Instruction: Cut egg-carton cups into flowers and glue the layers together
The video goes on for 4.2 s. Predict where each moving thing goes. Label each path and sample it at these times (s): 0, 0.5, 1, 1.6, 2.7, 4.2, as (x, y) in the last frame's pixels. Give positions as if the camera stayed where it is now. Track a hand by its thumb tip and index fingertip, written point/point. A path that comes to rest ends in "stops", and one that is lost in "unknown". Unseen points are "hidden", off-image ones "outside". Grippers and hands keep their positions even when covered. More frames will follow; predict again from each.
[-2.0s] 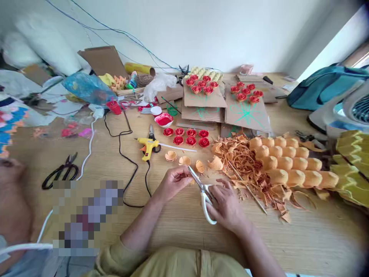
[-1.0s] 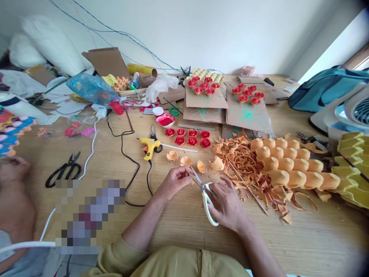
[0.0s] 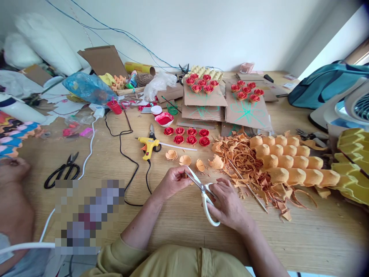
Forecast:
white-handled scissors: (204, 189) (210, 182) (219, 177) (215, 178) (223, 177) (205, 185)
orange egg-carton cup: (191, 180) (195, 180) (199, 188) (202, 191) (204, 180) (192, 171)
left hand: (195, 181)/(192, 182) (196, 179)/(195, 180) (200, 187)/(198, 189) (205, 196)/(204, 191) (208, 189)/(206, 174) (197, 176)/(192, 164)
right hand: (205, 202)/(213, 203) (209, 191)/(213, 196) (209, 192)/(210, 181) (206, 192)/(209, 188) (207, 190)/(213, 180) (203, 199)/(208, 196)

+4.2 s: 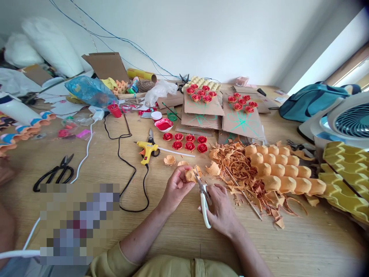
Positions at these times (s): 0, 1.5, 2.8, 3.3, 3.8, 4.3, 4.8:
white-handled scissors: (203, 192) (204, 194) (207, 193) (215, 181) (218, 184) (220, 184) (223, 181)
orange egg-carton cup: (191, 176) (193, 176) (190, 175) (199, 182) (201, 193) (200, 194) (200, 186)
left hand: (196, 182)/(191, 170) (196, 183)/(192, 168) (191, 179)/(188, 166) (202, 191)/(200, 174) (201, 189)/(206, 181) (202, 190)/(204, 191) (200, 186)/(197, 188)
right hand: (201, 205)/(206, 202) (204, 206)/(209, 207) (213, 195)/(202, 207) (213, 195)/(206, 189) (204, 201)/(208, 189) (206, 199)/(209, 188) (211, 192)/(214, 183)

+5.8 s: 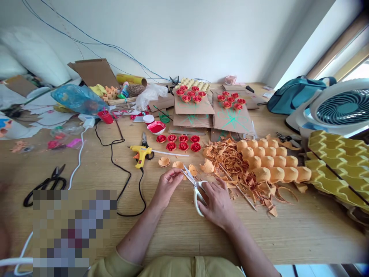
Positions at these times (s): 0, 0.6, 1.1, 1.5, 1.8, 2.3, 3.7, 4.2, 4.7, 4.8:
orange egg-carton cup: (184, 177) (185, 180) (188, 184) (187, 186) (186, 186) stops
left hand: (184, 175)/(184, 174) (186, 177)/(187, 178) (190, 181)/(192, 181) (189, 181)/(191, 180) (187, 182)/(190, 182) (185, 184)/(186, 186) (186, 183)/(185, 183) (187, 184)/(187, 184) stops
right hand: (199, 197)/(202, 196) (197, 199)/(202, 197) (197, 202)/(202, 197) (196, 204)/(204, 202) (197, 204)/(204, 204) (196, 205)/(204, 205) (197, 205)/(201, 201) (198, 205)/(202, 203) (197, 205)/(204, 204) (197, 206)/(206, 205)

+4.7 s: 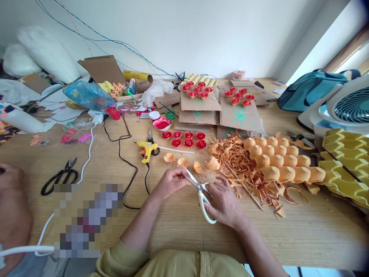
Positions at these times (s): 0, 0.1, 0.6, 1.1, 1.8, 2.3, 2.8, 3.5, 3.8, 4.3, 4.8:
white-handled scissors: (200, 188) (201, 189) (206, 183) (215, 176) (214, 177) (212, 178) (213, 179) (204, 184) (208, 180) (204, 186) (201, 186)
orange egg-carton cup: (189, 182) (188, 182) (192, 180) (195, 188) (199, 191) (197, 187) (200, 182) (187, 168) (193, 172) (188, 168) (188, 168)
left hand: (190, 181)/(191, 181) (191, 181)/(191, 182) (191, 179)/(190, 182) (196, 187)/(195, 186) (204, 201)/(203, 185) (201, 193)/(204, 176) (204, 190)/(204, 174) (187, 172)/(185, 159) (193, 177)/(191, 163) (191, 172)/(187, 162) (190, 172)/(187, 161)
right hand: (202, 201)/(209, 200) (202, 202)/(210, 202) (207, 193)/(213, 198) (207, 192)/(206, 182) (202, 193)/(206, 183) (200, 195)/(205, 185) (200, 192)/(205, 183) (212, 186)/(200, 200) (214, 183)/(200, 193) (202, 193)/(202, 198) (200, 196)/(203, 200)

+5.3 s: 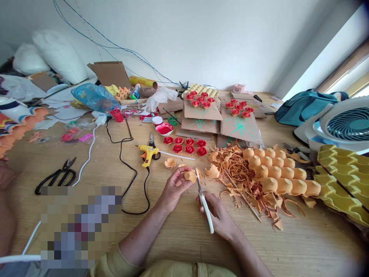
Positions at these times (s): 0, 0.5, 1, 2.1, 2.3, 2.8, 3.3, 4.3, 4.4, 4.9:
white-handled scissors: (201, 193) (203, 194) (203, 195) (204, 195) (204, 194) (203, 196) (205, 194) (228, 184) (227, 184) (223, 184)
orange egg-carton cup: (190, 176) (192, 180) (192, 181) (191, 181) (191, 180) (189, 176) (190, 176) (206, 192) (204, 189) (173, 171)
left hand: (193, 181)/(190, 171) (196, 187)/(193, 176) (198, 187)/(194, 177) (197, 188)/(194, 176) (196, 186)/(192, 173) (192, 182)/(189, 171) (191, 182)/(189, 168) (203, 197)/(201, 197) (200, 193)/(199, 193) (170, 177)/(171, 179)
right hand: (199, 206)/(200, 209) (201, 209)/(201, 209) (200, 209)/(201, 208) (203, 210)/(205, 210) (202, 209)/(205, 210) (202, 208)/(203, 211) (202, 204)/(204, 209) (211, 197)/(215, 188) (211, 196)/(213, 189) (208, 198)/(210, 191)

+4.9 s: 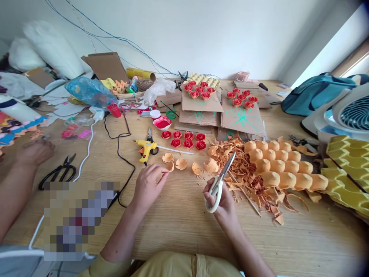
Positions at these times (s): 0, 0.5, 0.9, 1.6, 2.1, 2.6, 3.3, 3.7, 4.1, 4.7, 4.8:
white-handled scissors: (220, 179) (208, 186) (214, 182) (217, 183) (217, 182) (219, 179) (205, 181) stops
orange egg-carton cup: (181, 164) (181, 164) (181, 164) (183, 161) (195, 177) (196, 177) (191, 168) (191, 169) (195, 172) (198, 175) (198, 175)
left hand: (166, 172)/(168, 174) (165, 175)/(166, 176) (187, 172)/(186, 175) (181, 164)/(181, 165) (191, 172)/(191, 174) (193, 174)/(191, 176) (190, 167)/(188, 168) (191, 168)/(190, 168) (195, 171)/(194, 174) (198, 176)/(199, 176) (198, 176)/(199, 176)
right hand: (205, 194)/(207, 186) (211, 192)/(201, 199) (222, 186)/(207, 197) (226, 189)/(210, 202) (227, 189)/(212, 202) (224, 186)/(210, 194) (206, 190)/(210, 193) (207, 190)/(210, 191) (206, 192)/(209, 191) (204, 194)/(209, 191) (204, 194)/(209, 192)

